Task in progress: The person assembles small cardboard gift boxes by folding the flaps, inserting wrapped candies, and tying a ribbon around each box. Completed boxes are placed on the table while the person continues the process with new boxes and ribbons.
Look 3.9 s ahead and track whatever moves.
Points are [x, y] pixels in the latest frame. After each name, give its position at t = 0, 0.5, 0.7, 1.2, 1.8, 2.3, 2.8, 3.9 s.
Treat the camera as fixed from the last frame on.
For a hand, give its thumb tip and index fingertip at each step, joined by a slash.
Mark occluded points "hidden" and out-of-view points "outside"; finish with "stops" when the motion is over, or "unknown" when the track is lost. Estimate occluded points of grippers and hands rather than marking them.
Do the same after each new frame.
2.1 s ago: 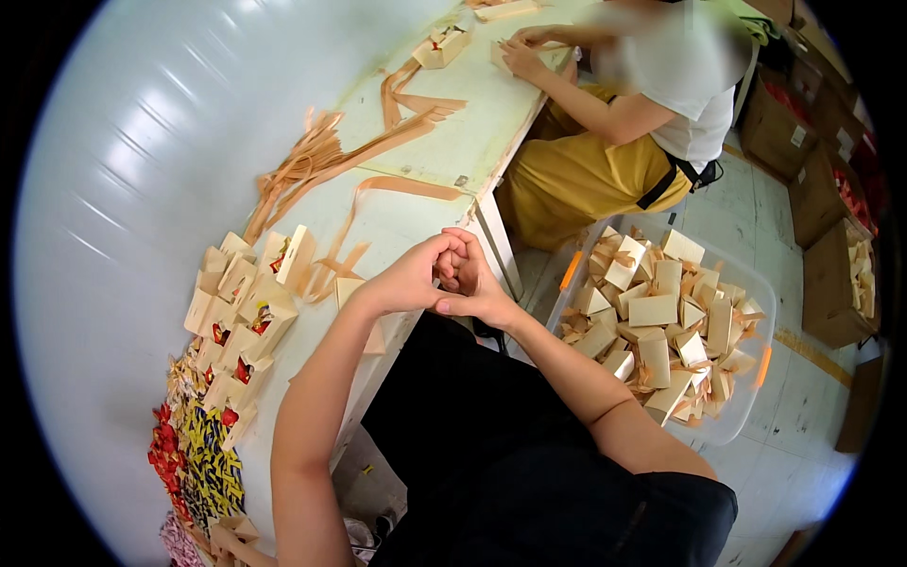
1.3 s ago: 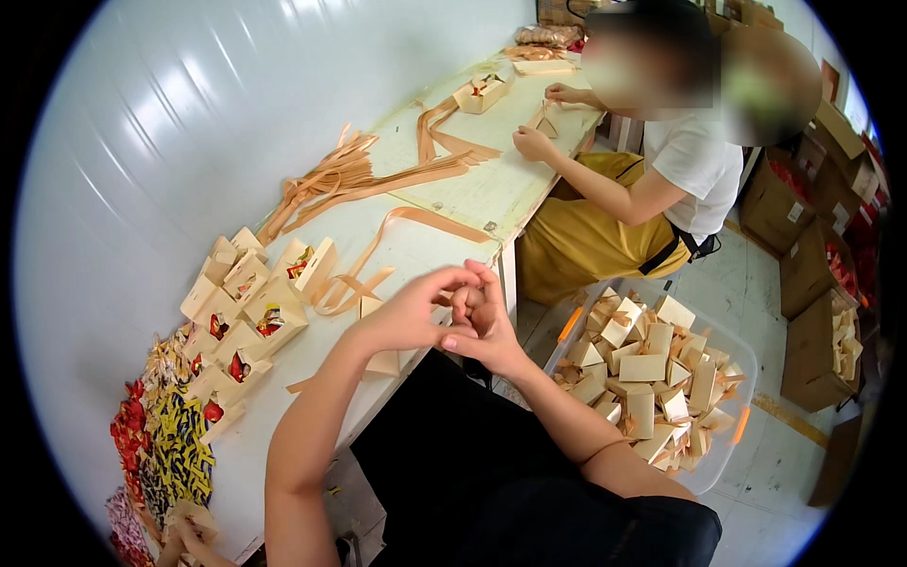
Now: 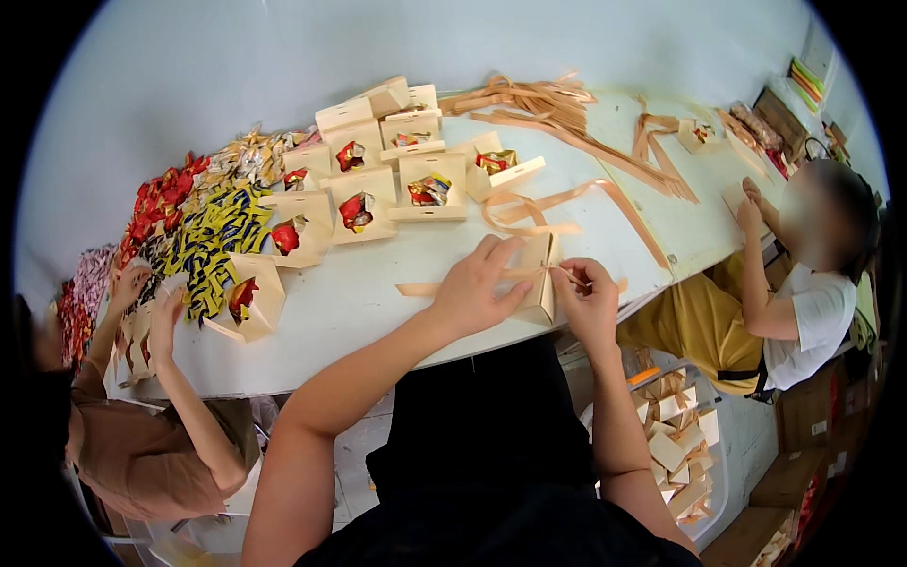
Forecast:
cream cardboard gift box: [531, 281] [530, 286] [511, 295] [518, 303] [523, 310] [516, 308] [516, 309] hidden
peach satin ribbon: [547, 268] [539, 267] [523, 273] [538, 273] [524, 278] [532, 279] [526, 281] hidden
cream cardboard gift box with candies: [431, 187] [431, 187] [431, 187] [431, 187] [431, 187] [431, 187] [431, 187] [430, 212]
left hand: [523, 273]/[523, 258] [523, 273]/[532, 267] [518, 257]/[524, 252] [526, 269]/[530, 256] [522, 266]/[510, 248] [524, 270]/[528, 259] [521, 265]/[526, 267] [441, 255]/[443, 248]
right hand: [556, 273]/[564, 268] [552, 273]/[556, 272] [534, 278]/[539, 275] [557, 266]/[558, 276] [537, 285]/[539, 286] [532, 282]/[536, 274] [545, 283]/[546, 279] [575, 328]/[570, 306]

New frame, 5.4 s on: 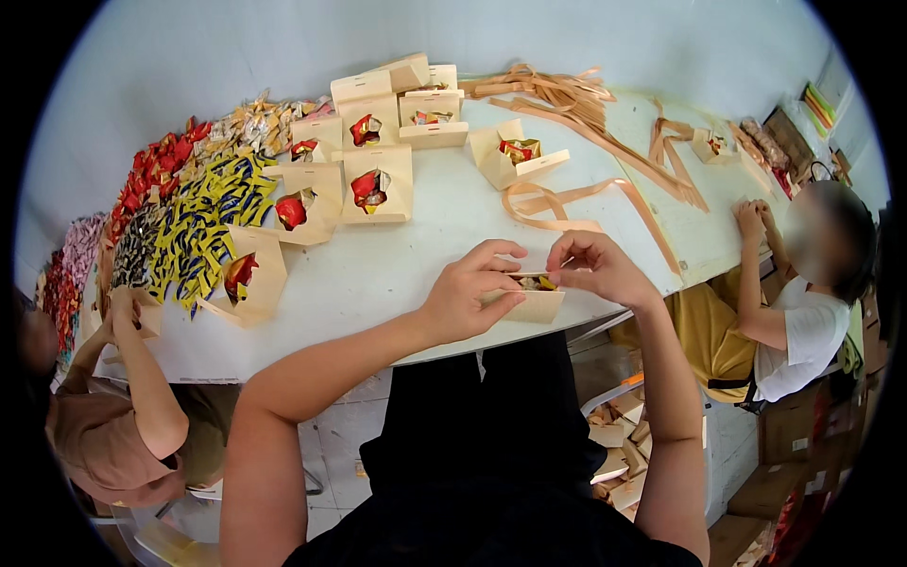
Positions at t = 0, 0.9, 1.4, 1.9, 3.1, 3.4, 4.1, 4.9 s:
cream cardboard gift box with candies: [526, 296] [508, 299] [508, 279] [508, 281] [504, 274] [503, 273] [550, 287] [552, 281]
peach satin ribbon: [539, 206] [539, 206] [546, 211] [711, 185] [501, 284] [498, 279] [509, 242] [545, 251]
left hand: [519, 299]/[518, 293] [511, 302]/[514, 273] [504, 283]/[501, 262] [505, 281]/[502, 257] [497, 281]/[495, 253] [496, 280]/[496, 259] [426, 174]/[435, 183] [549, 223]/[565, 231]
right hand: [547, 275]/[548, 268] [532, 289]/[530, 281] [588, 228]/[592, 222] [853, 197]/[836, 176] [509, 279]/[511, 295] [504, 271]/[501, 284] [539, 285]/[554, 294] [539, 268]/[548, 278]

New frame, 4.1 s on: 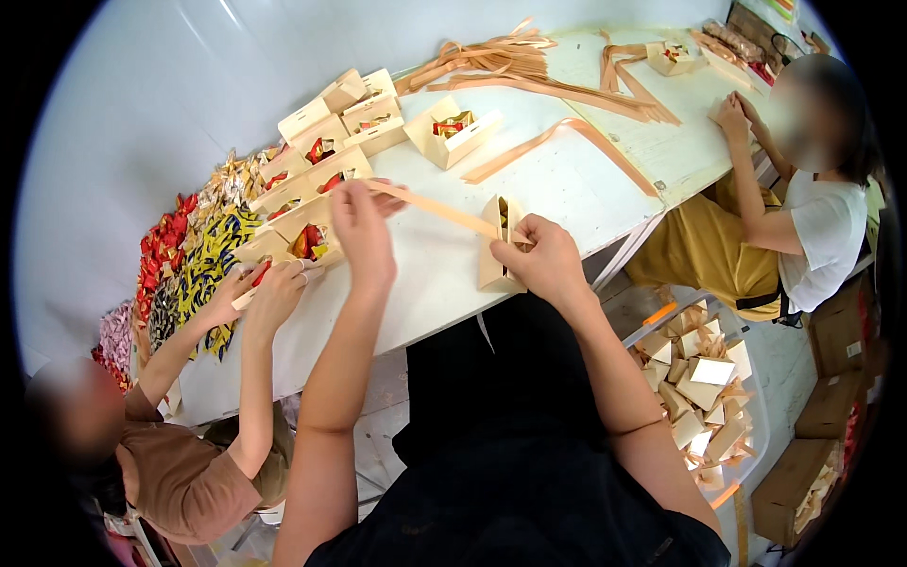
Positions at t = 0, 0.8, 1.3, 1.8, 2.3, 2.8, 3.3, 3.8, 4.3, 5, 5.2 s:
cream cardboard gift box with candies: [500, 248] [502, 242] [515, 248] [512, 241] [511, 244] [512, 232] [499, 226] [503, 229] [497, 231] [506, 218] [506, 218]
peach satin ribbon: [458, 217] [498, 214] [513, 190] [508, 185] [500, 193] [496, 199] [499, 194] [498, 197] [492, 196] [522, 197] [510, 200]
left hand: [360, 183]/[374, 186] [486, 187]/[509, 189] [514, 190]/[531, 191] [507, 188]/[524, 197] [505, 195]/[519, 205] [494, 199]/[506, 195] [471, 186]/[497, 188] [472, 189]/[501, 194] [467, 187]/[495, 192] [454, 186]/[450, 223] [487, 193]/[468, 205]
right hand: [499, 248]/[521, 253] [499, 232]/[513, 238] [498, 165]/[517, 180] [509, 174]/[518, 194] [514, 222]/[519, 205] [511, 196]/[513, 206] [542, 179]/[524, 189] [508, 204]/[512, 197] [510, 185]/[500, 196] [587, 181]/[597, 180] [545, 192]/[562, 161]

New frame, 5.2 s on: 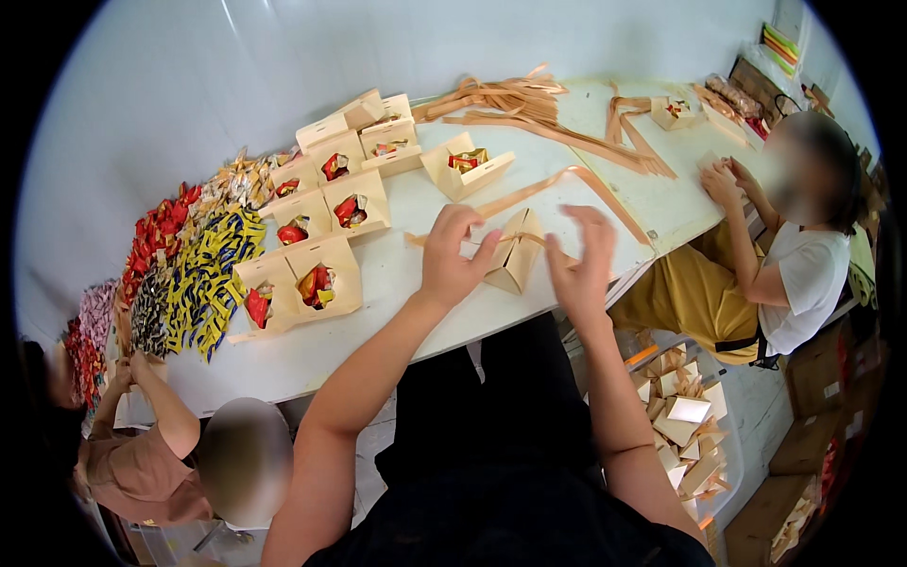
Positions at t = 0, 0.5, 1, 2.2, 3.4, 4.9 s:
cream cardboard gift box with candies: [513, 252] [513, 250] [491, 274] [501, 267] [504, 270] hidden
cream cardboard gift box with candies: [322, 281] [322, 281] [322, 281] [322, 281] [322, 281] [378, 289]
cream cardboard gift box with candies: [262, 299] [262, 299] [262, 299] [262, 299] [262, 299] [307, 315]
left hand: [500, 228]/[480, 237] [500, 245]/[497, 253] [505, 233]/[511, 232] [505, 238]/[503, 229] [508, 242]/[513, 247] [313, 369]/[319, 342]
right hand: [553, 233]/[572, 206] [531, 231]/[535, 234] [505, 251]/[517, 264] [515, 253]/[517, 250] [511, 251]/[514, 248] [398, 340]/[388, 333]

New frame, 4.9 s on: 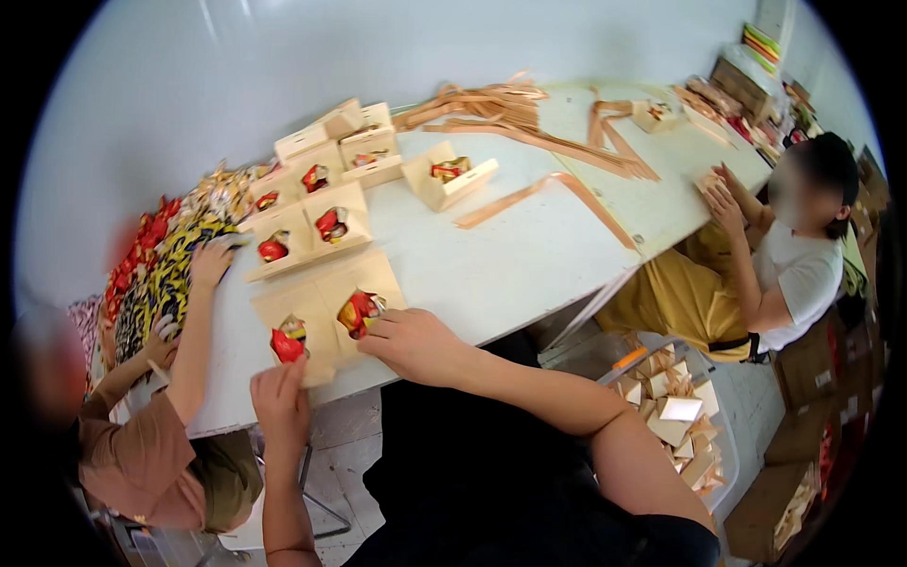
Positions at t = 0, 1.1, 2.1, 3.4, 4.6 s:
cream cardboard gift box with candies: [448, 176] [448, 176] [440, 176] [451, 294] [448, 255]
cream cardboard gift box with candies: [361, 303] [617, 157] [625, 152] stops
cream cardboard gift box with candies: [291, 332] [517, 136] stops
left hand: [299, 386]/[304, 359] [531, 169]/[535, 159] [404, 213]/[417, 219] [468, 299]/[470, 270] [447, 271]/[439, 247]
right hand: [383, 354]/[374, 348] [630, 191]/[629, 175] [480, 191]/[468, 186] [469, 286]/[473, 273] [471, 215]/[474, 212]

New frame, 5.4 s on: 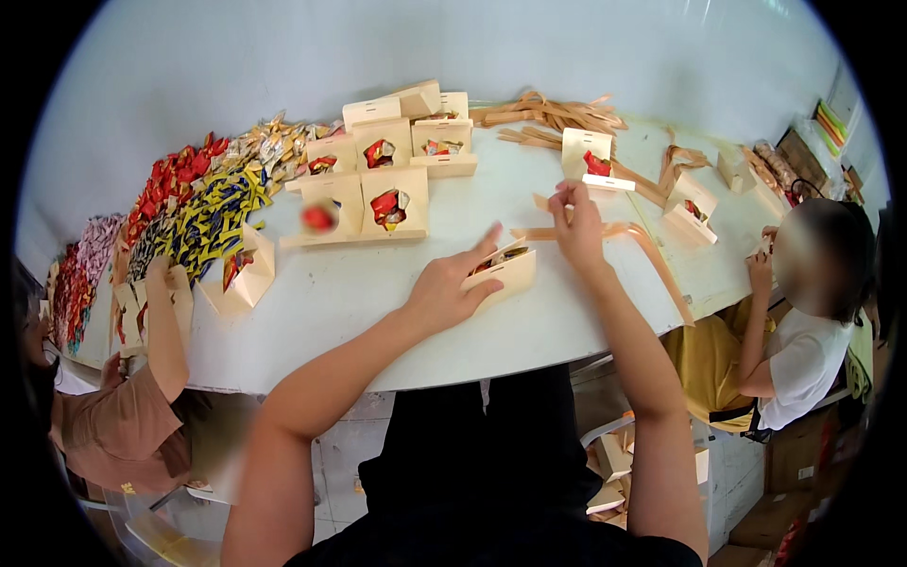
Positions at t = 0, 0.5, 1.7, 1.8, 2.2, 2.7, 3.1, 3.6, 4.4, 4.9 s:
cream cardboard gift box with candies: [502, 271] [500, 280] [493, 289] [495, 289] [501, 288] [496, 288] [501, 298] [509, 298] stops
peach satin ribbon: [618, 228] [617, 159] [552, 253] [555, 254] [468, 252] [479, 264] [512, 232] [510, 237] [510, 264] [500, 254]
left hand: [501, 283]/[499, 250] [497, 282]/[490, 262] [487, 274]/[487, 272] [491, 269]/[490, 272] [396, 209]/[412, 216] [473, 272]/[465, 294] [508, 238]/[520, 245] [524, 252]/[529, 262] [519, 248]/[532, 263] [520, 252]/[533, 243]
right hand: [554, 199]/[558, 188] [599, 54]/[603, 60] [504, 268]/[506, 281] [506, 268]/[509, 282] [492, 279]/[521, 285] [492, 275]/[511, 285] [488, 275]/[506, 286] [519, 185]/[508, 210] [526, 277]/[526, 267] [529, 251]/[530, 262]

